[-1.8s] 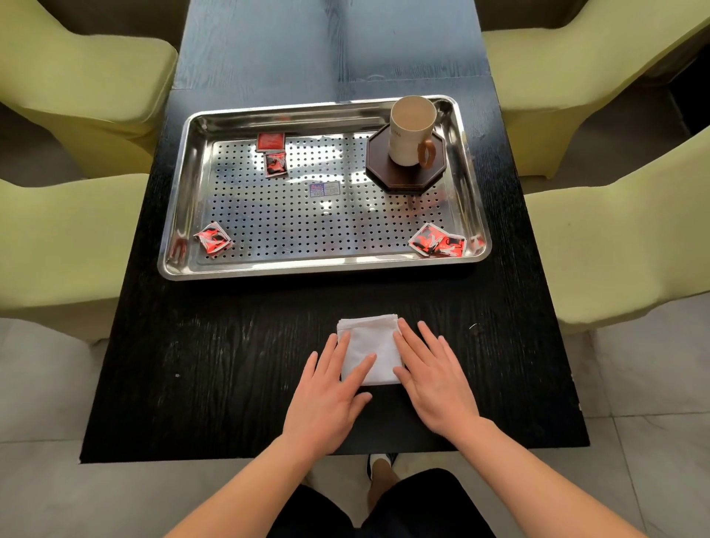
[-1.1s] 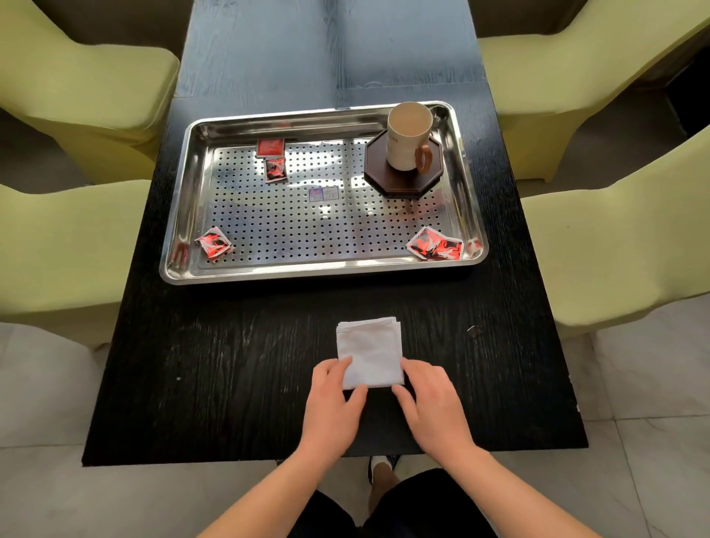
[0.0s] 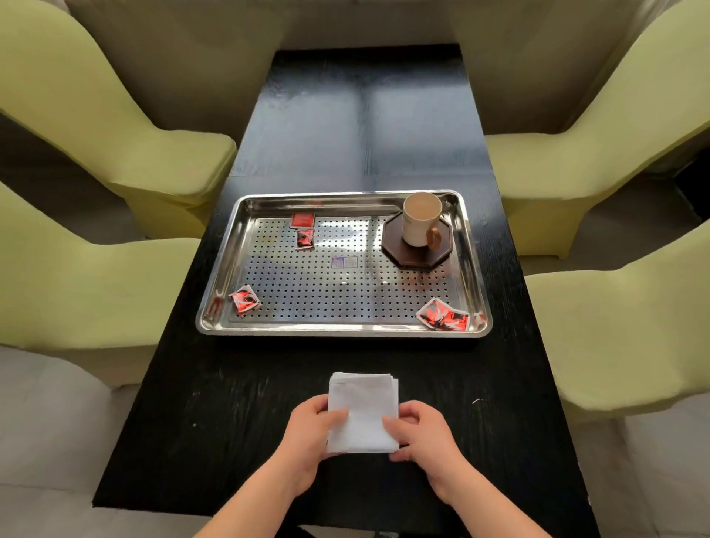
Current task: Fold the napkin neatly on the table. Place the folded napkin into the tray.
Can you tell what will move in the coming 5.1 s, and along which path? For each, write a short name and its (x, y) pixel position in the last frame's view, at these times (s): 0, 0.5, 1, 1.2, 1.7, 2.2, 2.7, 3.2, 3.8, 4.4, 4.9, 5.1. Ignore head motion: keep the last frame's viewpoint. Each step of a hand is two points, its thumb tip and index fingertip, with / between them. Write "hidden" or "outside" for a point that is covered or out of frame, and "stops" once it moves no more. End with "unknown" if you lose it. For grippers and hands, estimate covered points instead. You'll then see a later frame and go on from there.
white folded napkin: (363, 413) (327, 365) (288, 323) (283, 307) (273, 249) (266, 221) (265, 227) stops
red and black tea bag: (244, 300) (244, 300) (244, 300) (244, 300) (244, 300) (244, 300) (244, 300) (244, 300) (253, 303) (283, 310) (294, 312) (294, 312)
red and black tea bag: (435, 314) (435, 314) (435, 314) (435, 314) (435, 314) (435, 314) (435, 314) (430, 314) (424, 315) (357, 315) (328, 322) (328, 322)
red and black tea bag: (456, 321) (456, 321) (456, 321) (456, 321) (456, 321) (456, 321) (456, 321) (456, 321) (456, 321) (456, 321) (456, 321) (418, 322)
left hand: (344, 412)/(348, 399) (295, 370)/(296, 356) (259, 339)/(260, 309) (256, 320)/(256, 296) (252, 263)/(255, 249) (244, 227)/(243, 213) (253, 264)/(260, 253) (254, 302)/(258, 284) (260, 313)/(261, 303) (286, 319)/(287, 302) (296, 319)/(300, 309) (294, 320)/(299, 310)
right hand: (385, 419)/(387, 416) (345, 366)/(348, 363) (300, 326)/(305, 323) (292, 310)/(298, 305) (283, 250)/(287, 249) (275, 222)/(281, 220) (307, 260)/(306, 256) (393, 296)/(395, 289) (427, 319)/(432, 301) (363, 311)/(367, 303) (360, 309)/(359, 299) (415, 316)/(422, 311)

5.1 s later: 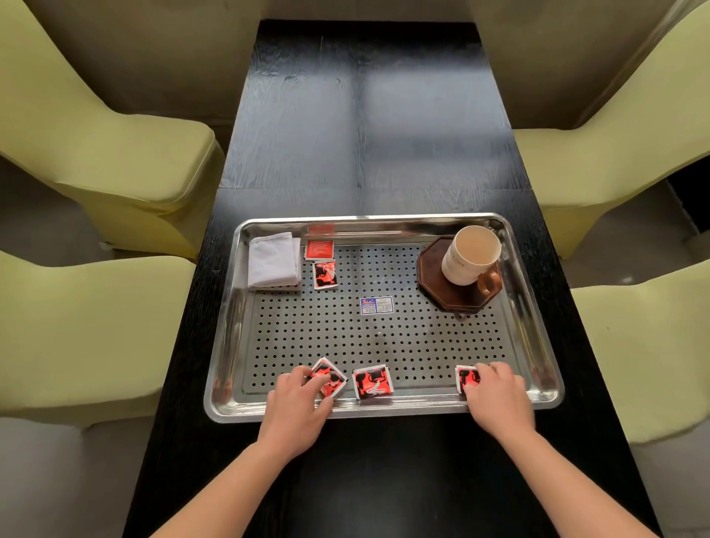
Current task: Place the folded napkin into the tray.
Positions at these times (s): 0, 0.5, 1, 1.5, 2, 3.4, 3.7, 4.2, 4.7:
red and black tea bag: (470, 379) (385, 380) (391, 384) stops
red and black tea bag: (325, 274) (325, 274) (323, 276) (334, 292) (362, 369) (362, 376) stops
red and black tea bag: (319, 250) (319, 250) (319, 250) (324, 271) (347, 351) stops
left hand: (329, 392)/(330, 373) (332, 395)/(337, 379) (331, 393)/(334, 371) (331, 399)/(335, 383) (332, 398)/(336, 384) (277, 314)/(272, 293) (285, 273)/(277, 249) (289, 268)/(288, 272) (288, 276)/(288, 279)
right hand: (473, 379)/(476, 369) (392, 382)/(385, 370) (332, 278)/(313, 257) (336, 287)/(316, 273) (373, 357)/(344, 348) (331, 298)/(330, 292) (309, 246)/(305, 249) (298, 243)/(296, 251) (292, 232)/(300, 252)

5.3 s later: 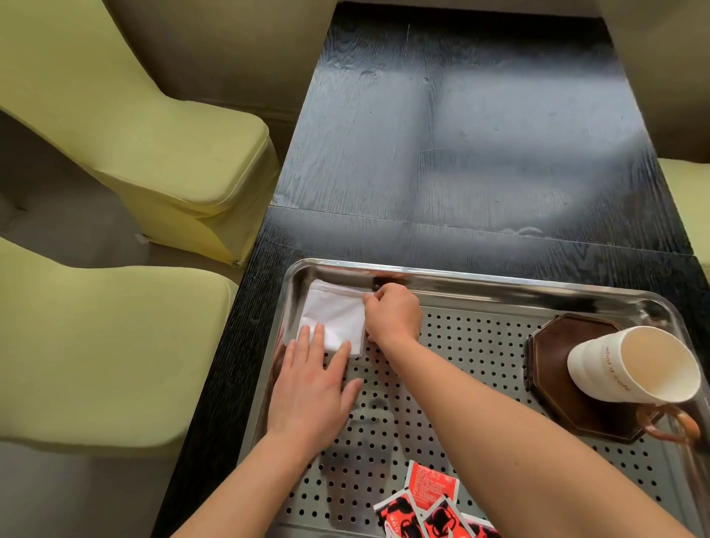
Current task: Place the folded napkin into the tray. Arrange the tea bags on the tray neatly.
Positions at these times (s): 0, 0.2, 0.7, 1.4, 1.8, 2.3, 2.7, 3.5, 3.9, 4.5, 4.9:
cream mug with brown handle: (632, 366) (632, 366) (632, 366) (632, 366) (632, 366) (632, 366) (623, 362) (629, 357) (623, 354) (647, 363) (643, 358)
octagonal dark wooden coaster: (591, 377) (591, 377) (591, 377) (591, 377) (591, 377) (591, 377) (595, 380) (613, 380) (637, 387) stops
left hand: (360, 376)/(348, 332) (365, 388)/(352, 337) (372, 391)/(353, 336) (402, 401)/(388, 344) (481, 474)/(457, 402) (582, 451)/(539, 392) (572, 414)/(533, 375) (582, 421)/(608, 403) (580, 428)/(608, 403) (590, 435)/(596, 394) (592, 434)/(608, 393)
right hand: (369, 291)/(372, 304) (363, 290)/(367, 304) (356, 321)/(364, 314) (443, 367)/(440, 359) (590, 471)/(584, 460) (672, 470)/(686, 433) (639, 452)/(647, 418) (661, 436)/(663, 403) (659, 433)/(668, 405) (670, 421)/(663, 420) (658, 415)/(648, 417)

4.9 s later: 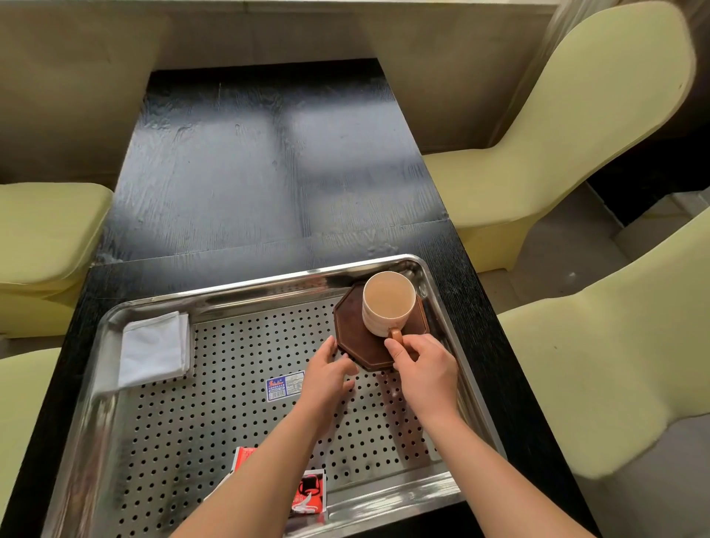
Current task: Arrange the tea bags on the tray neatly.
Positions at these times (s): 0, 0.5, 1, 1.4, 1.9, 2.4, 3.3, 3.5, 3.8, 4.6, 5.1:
red and black tea bag: (269, 494) (269, 494) (269, 494) (269, 494) (269, 494) (263, 494) (277, 476) (268, 498) (257, 504) stops
red and black tea bag: (245, 457) (245, 457) (245, 457) (245, 457) (245, 457) (245, 457) (245, 457) (245, 457) (246, 466) (270, 463) (258, 480)
left hand: (357, 370)/(355, 335) (354, 368)/(345, 331) (358, 369)/(363, 339) (333, 374)/(314, 339) (226, 482)/(227, 450) (244, 520)/(216, 488) (219, 505)/(221, 464) (218, 509)/(222, 469) (216, 516)/(214, 477) (238, 519)/(218, 478) (209, 523)/(214, 478)
right hand: (391, 340)/(393, 343) (422, 346)/(425, 337) (416, 360)/(422, 335) (407, 374)/(419, 345) (324, 467)/(327, 442) (254, 503)/(277, 475) (301, 453)/(290, 463) (277, 459)/(272, 465) (262, 455)/(267, 451) (282, 453)/(290, 453) (289, 465)/(281, 470)

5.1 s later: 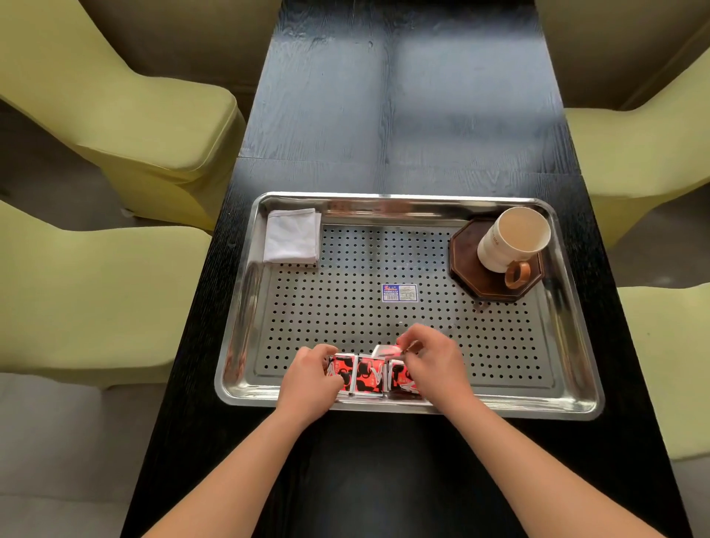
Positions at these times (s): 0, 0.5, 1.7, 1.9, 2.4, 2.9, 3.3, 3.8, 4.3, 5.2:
red and black tea bag: (404, 378) (404, 378) (381, 370) (372, 374) (371, 374) (373, 369) (368, 375) (379, 371) (382, 372) (384, 376)
red and black tea bag: (387, 352) (343, 372) (344, 373) (343, 374) (343, 373) (343, 372) (343, 373) (357, 372) stops
left hand: (335, 375)/(337, 346) (320, 364)/(331, 348) (335, 367)/(332, 344) (335, 367)/(333, 344) (334, 368)/(334, 345) (332, 363)/(329, 342) (334, 364)/(333, 342) (343, 369)/(346, 345) (345, 371)/(347, 350) (343, 363)/(332, 338)
right hand: (405, 351)/(401, 351) (364, 375)/(358, 378) (391, 371)/(389, 344) (381, 371)/(380, 344) (398, 370)/(395, 353) (385, 351)/(386, 336) (373, 363)/(378, 349) (384, 360)/(387, 344) (370, 368)/(374, 339) (386, 361)/(392, 338)

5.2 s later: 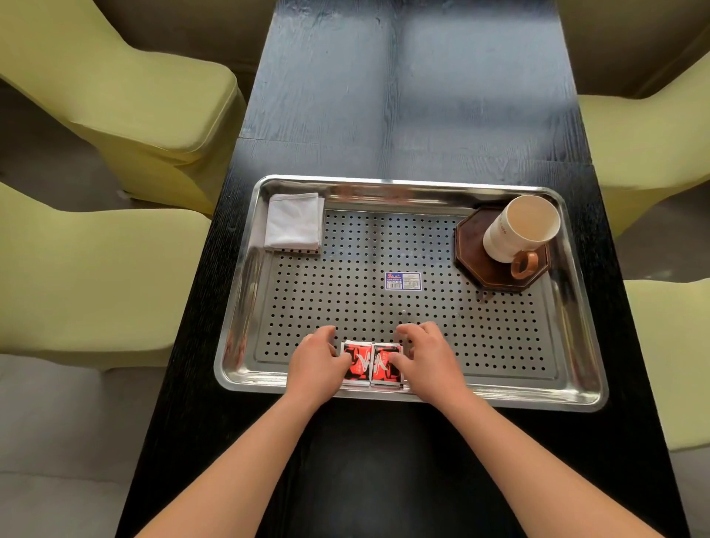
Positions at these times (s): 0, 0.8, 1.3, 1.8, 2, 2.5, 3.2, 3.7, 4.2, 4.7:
right hand: (389, 349)/(395, 327) (400, 354)/(401, 341) (403, 357)/(404, 344) (414, 358)/(404, 348) (413, 359)/(405, 347) (410, 360)/(404, 344) (409, 363)/(402, 344) (408, 364)/(402, 342) (407, 361)/(400, 340) (383, 346)/(383, 327)

